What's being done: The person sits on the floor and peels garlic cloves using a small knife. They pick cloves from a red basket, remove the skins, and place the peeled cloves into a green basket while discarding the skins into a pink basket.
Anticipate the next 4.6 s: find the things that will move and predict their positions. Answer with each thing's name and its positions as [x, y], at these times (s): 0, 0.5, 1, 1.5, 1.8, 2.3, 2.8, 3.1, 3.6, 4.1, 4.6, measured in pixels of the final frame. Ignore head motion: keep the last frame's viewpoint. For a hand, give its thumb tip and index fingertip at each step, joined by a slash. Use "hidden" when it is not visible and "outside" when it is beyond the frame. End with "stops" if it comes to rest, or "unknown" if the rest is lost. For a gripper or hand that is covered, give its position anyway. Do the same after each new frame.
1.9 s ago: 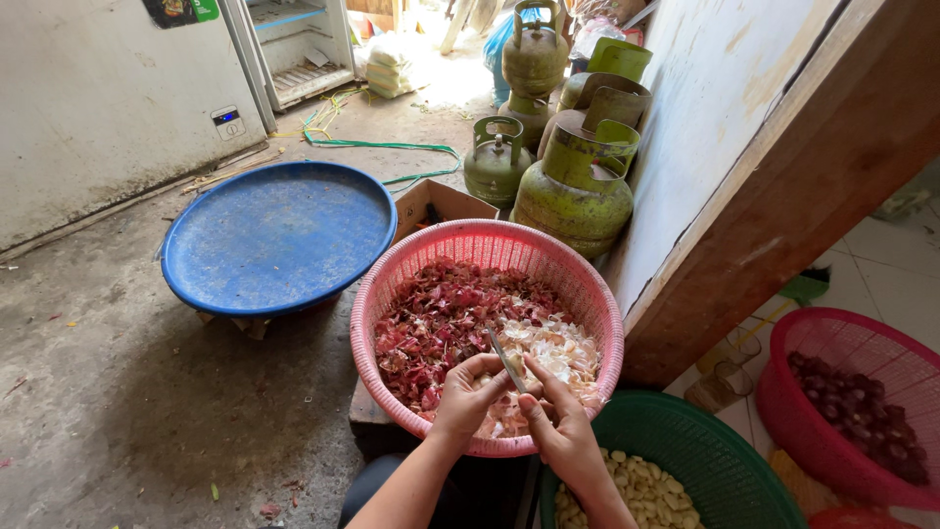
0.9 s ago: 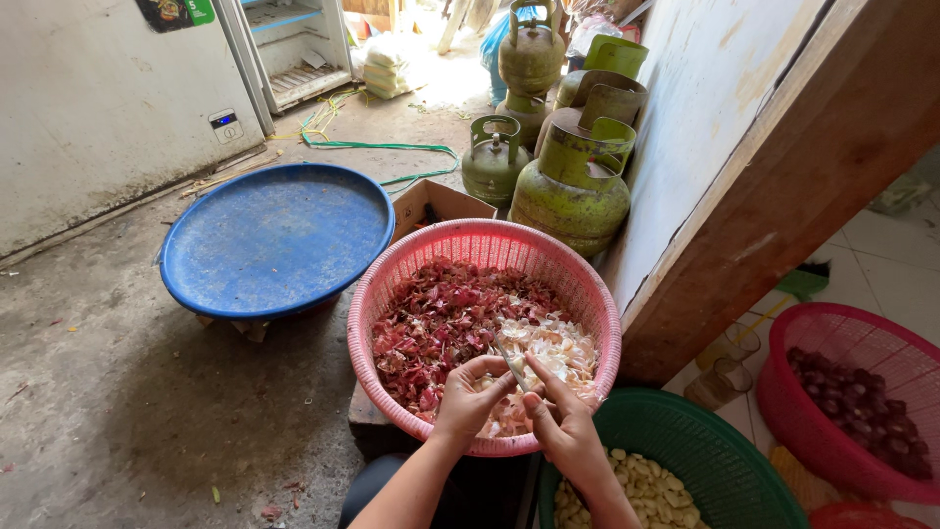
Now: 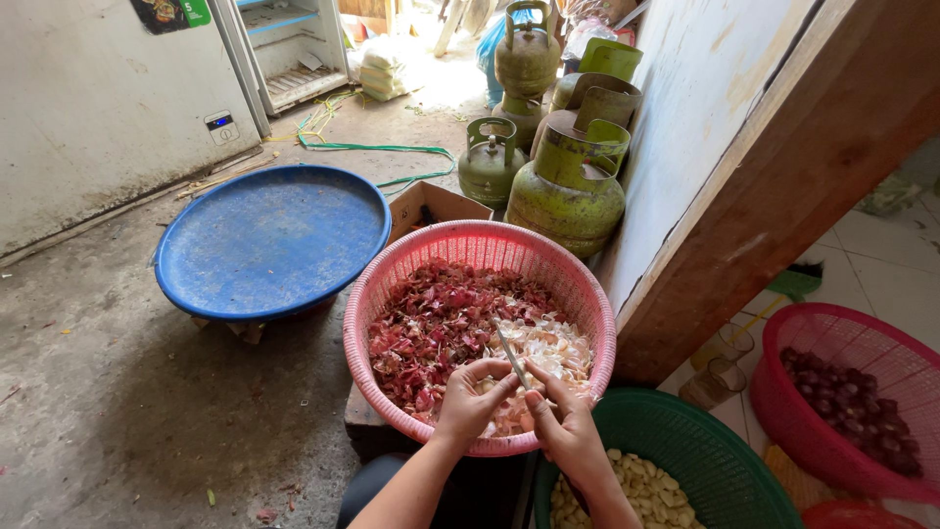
small knife with dark brown handle: [527, 386] [541, 401] [549, 408] [552, 408] [550, 421] [530, 406] [547, 414] [575, 415] [569, 399] [545, 407] [542, 404]
garlic clove: [519, 370] [521, 368] [521, 372] [528, 377] [521, 371] [497, 376] [522, 381] [530, 382] [525, 380] [513, 381] [513, 386]
left hand: [517, 378]/[519, 371] [515, 376]/[518, 367] [514, 378]/[516, 367] [524, 386]/[523, 374] [513, 376]/[520, 369] [504, 371]/[508, 384] [516, 380]/[529, 374] [522, 387]/[532, 377] [520, 383]/[526, 379] [518, 378]/[530, 385] [520, 385]/[531, 392]
right hand: [531, 395]/[524, 367] [542, 394]/[529, 369] [557, 388]/[533, 377] [556, 390]/[537, 373] [545, 397]/[534, 365] [523, 408]/[520, 378] [546, 398]/[532, 377] [571, 380]/[558, 357] [564, 387]/[561, 355] [543, 413]/[533, 376] [539, 409]/[533, 386]

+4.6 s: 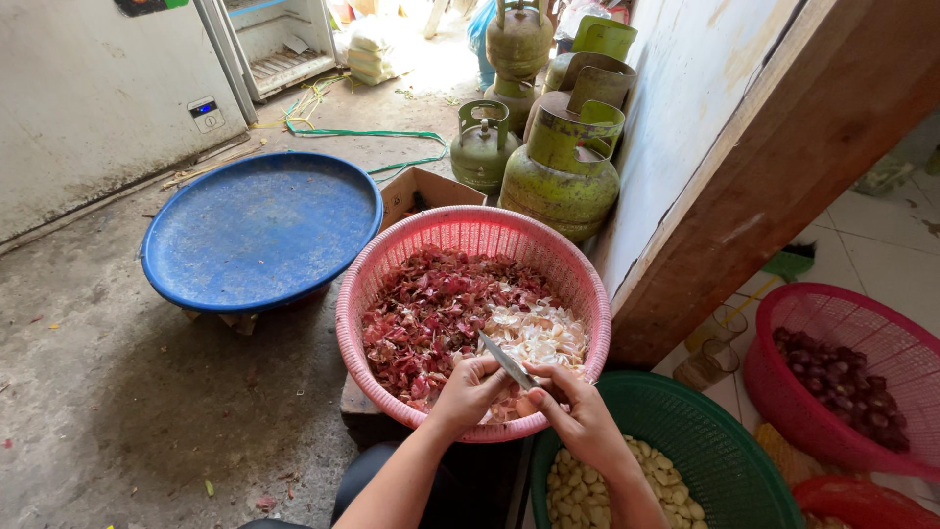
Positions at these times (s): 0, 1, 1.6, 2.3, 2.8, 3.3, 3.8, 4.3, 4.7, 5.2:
small knife with dark brown handle: [535, 388] [599, 375] [557, 399] [575, 408] [575, 404] [566, 405] [588, 403] [580, 403] [580, 399] [630, 370]
bunch of unpeeled garlic cloves: hidden hidden [513, 399] [531, 395] [538, 406] [530, 405] [517, 404] [512, 398] [520, 406] [531, 442]
garlic clove: hidden hidden hidden hidden hidden hidden [551, 378] [545, 380] [552, 384] [561, 447]
left hand: [513, 370]/[524, 376] [568, 423]/[578, 409] [507, 373]/[520, 347] [545, 412]/[534, 360] [545, 430]/[544, 396] [544, 424]/[540, 395] [538, 391]/[538, 376] [534, 383]/[540, 374] [542, 393]/[549, 386] [557, 456]/[561, 453]
right hand: [531, 393]/[525, 370] [585, 379]/[586, 372] [528, 392]/[529, 367] [540, 405]/[543, 395] [539, 414]/[544, 404] [543, 406]/[541, 397] [555, 388]/[554, 374] [554, 392]/[559, 365] [561, 379]/[561, 364] [646, 347]/[616, 314]

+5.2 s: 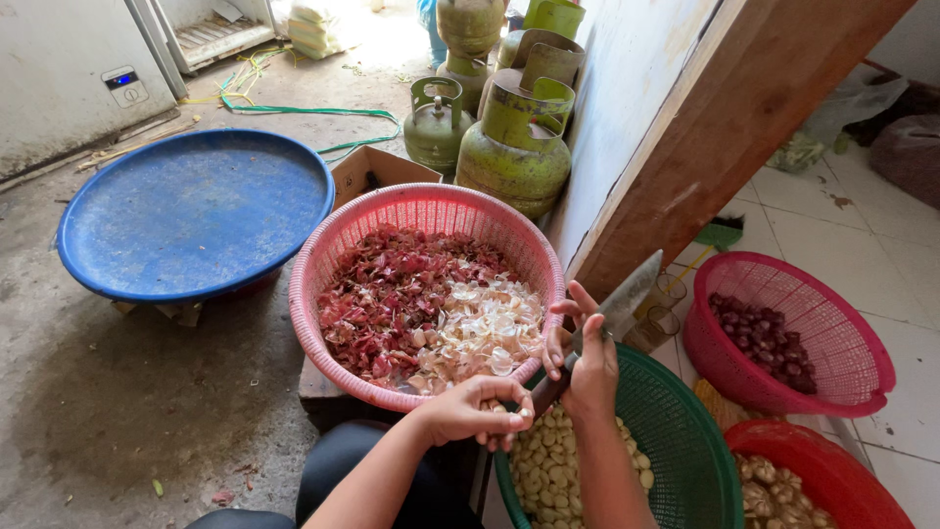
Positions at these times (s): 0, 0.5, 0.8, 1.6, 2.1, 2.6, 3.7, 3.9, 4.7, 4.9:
small knife with dark brown handle: [587, 336] [574, 333] [524, 373] [509, 383] [533, 387] [516, 375] [546, 346] [547, 360] [511, 362] [508, 363]
bunch of unpeeled garlic cloves: [496, 410] [476, 377] [474, 371] [477, 369] [479, 367] [472, 365] [472, 362] [468, 355] hidden hidden
garlic clove: [524, 413] [503, 367] [494, 361] [504, 360] [510, 359] [499, 362] [507, 358] [498, 347] [489, 338] [488, 339]
left hand: [521, 421]/[525, 419] [505, 374]/[502, 372] [497, 364]/[498, 353] [499, 381]/[499, 369] [506, 372]/[509, 356] [499, 367]/[497, 359] [504, 365]/[506, 352] [499, 360]/[499, 337] [492, 348]/[490, 335] [492, 348]/[490, 336]
right hand: [602, 314]/[575, 284] [597, 333]/[558, 308] [523, 383]/[523, 342] [508, 394]/[506, 362] [535, 371]/[517, 354] [516, 380]/[505, 352] [552, 345]/[538, 330] [543, 345]/[531, 320] [514, 363]/[499, 335] [507, 364]/[493, 335]

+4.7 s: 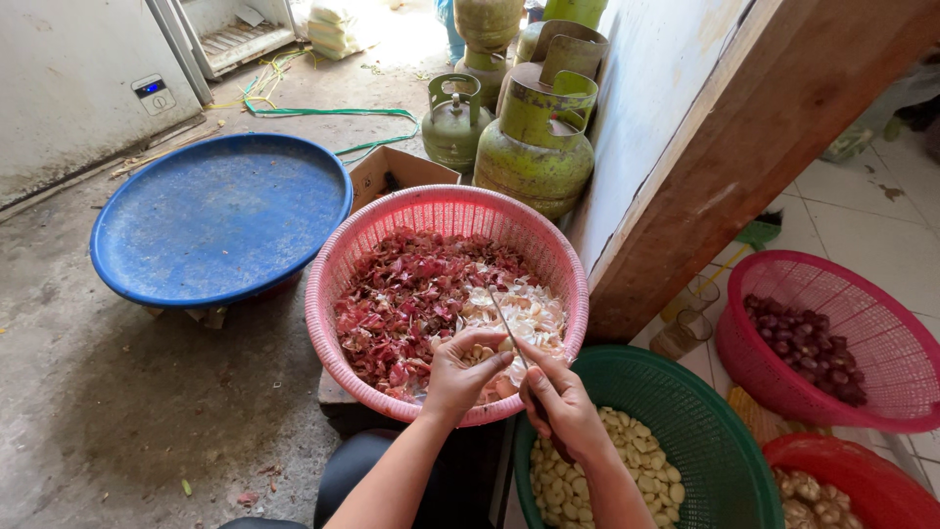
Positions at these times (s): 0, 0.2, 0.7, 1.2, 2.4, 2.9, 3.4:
small knife with dark brown handle: [529, 370] [525, 371] [535, 369] [535, 369] [562, 338] [561, 325] [548, 318]
bunch of unpeeled garlic cloves: hidden hidden hidden hidden [504, 378] [483, 361] [477, 358]
left hand: [509, 356]/[506, 342] [509, 355]/[506, 343] [505, 348]/[509, 336] [499, 345]/[507, 335] [526, 358]/[536, 355] [467, 327]/[491, 328] [463, 332]/[485, 320]
right hand: [531, 371]/[516, 342] [524, 373]/[510, 342] [545, 368]/[522, 344] [547, 363]/[521, 358] [557, 333]/[552, 351] [537, 348]/[552, 344] [528, 335]/[531, 314]

